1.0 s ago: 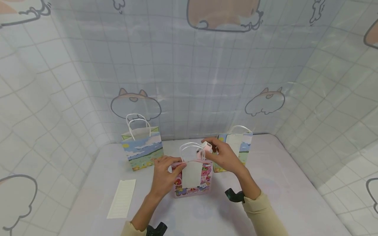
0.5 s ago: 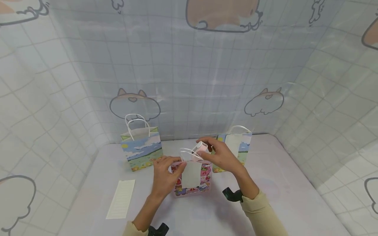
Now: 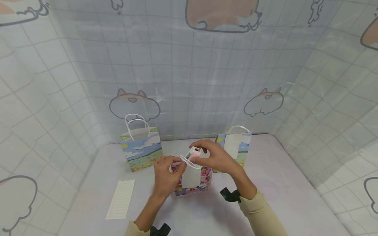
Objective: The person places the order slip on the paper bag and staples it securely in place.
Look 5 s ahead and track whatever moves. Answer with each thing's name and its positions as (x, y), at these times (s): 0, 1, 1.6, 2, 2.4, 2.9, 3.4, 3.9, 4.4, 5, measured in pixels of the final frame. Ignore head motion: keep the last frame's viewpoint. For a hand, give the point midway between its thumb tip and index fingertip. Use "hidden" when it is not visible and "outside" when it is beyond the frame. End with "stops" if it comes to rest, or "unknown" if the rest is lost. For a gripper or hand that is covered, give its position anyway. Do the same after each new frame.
right hand: (185, 155) (183, 159) (184, 159) (182, 160) (183, 160) (183, 160) (188, 164) stops

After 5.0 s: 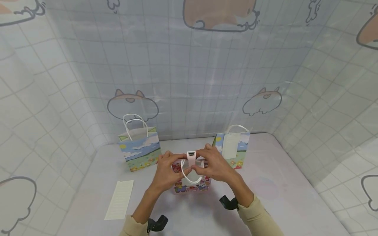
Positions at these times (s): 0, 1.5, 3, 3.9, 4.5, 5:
small pink stapler: (191, 158) (192, 158) (192, 159) (194, 158) (203, 152) (219, 152)
left hand: (185, 165) (185, 165) (186, 165) (184, 162) (178, 165) (173, 170)
right hand: (186, 164) (185, 165) (186, 166) (187, 164) (196, 158) (212, 158)

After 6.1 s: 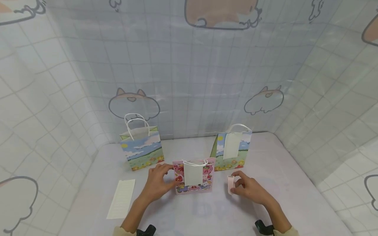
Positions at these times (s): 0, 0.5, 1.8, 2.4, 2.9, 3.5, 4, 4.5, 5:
small pink stapler: (232, 184) (235, 187) (239, 185) stops
pink patterned paper bag: (194, 176) (189, 168) (194, 142) stops
white order slip: (193, 173) (190, 164) (194, 139) stops
left hand: (173, 177) (170, 170) (176, 147) (176, 146) (174, 150) (169, 164) (148, 175) (125, 182) (119, 188)
right hand: (226, 185) (228, 187) (234, 184) (234, 183) (233, 179) (218, 172) (186, 168) (172, 159) (163, 150)

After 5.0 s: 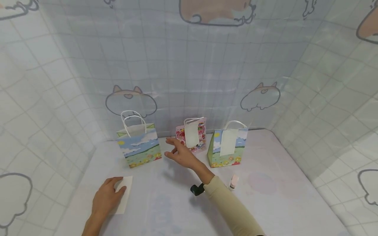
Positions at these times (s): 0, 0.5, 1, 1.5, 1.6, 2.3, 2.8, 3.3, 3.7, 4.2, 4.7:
blue and green landscape paper bag: (139, 146) (139, 146) (139, 146) (139, 145) (139, 145) (139, 149) (141, 152) (146, 158) (155, 161) (164, 166) (174, 167)
white order slip: (122, 195) (122, 197) (122, 197) (122, 197) (121, 197) (120, 201) (120, 201) (121, 204) (127, 204) (143, 201) (159, 183)
left hand: (117, 185) (118, 185) (117, 186) (118, 185) (117, 186) (116, 189) (116, 189) (116, 190) (124, 190) (140, 192) (149, 183)
right hand: (160, 147) (154, 143) (151, 140) (147, 140) (147, 140) (148, 140) (149, 147) (155, 153) (165, 156) (175, 159) (184, 160)

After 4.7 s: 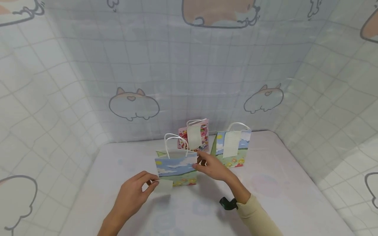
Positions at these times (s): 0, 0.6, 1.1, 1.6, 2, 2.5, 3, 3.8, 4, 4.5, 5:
blue and green landscape paper bag: (177, 169) (182, 171) (185, 172) (187, 173) (188, 173) stops
white order slip: (162, 187) (176, 178) (185, 173) (187, 172) stops
left hand: (152, 185) (167, 176) (175, 170) (176, 169) (177, 170) (178, 166) stops
right hand: (187, 162) (193, 163) (198, 170) (200, 170) (194, 165) stops

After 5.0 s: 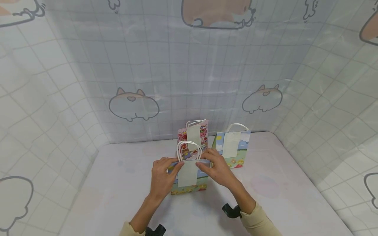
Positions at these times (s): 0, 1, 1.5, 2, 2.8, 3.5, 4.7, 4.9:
small pink stapler: (235, 188) (235, 188) (237, 185) (236, 184) (230, 182) (218, 154) (190, 152) (190, 152)
right hand: (191, 164) (224, 171) (231, 184) (228, 184) (222, 182) (211, 153) (183, 154) (183, 155)

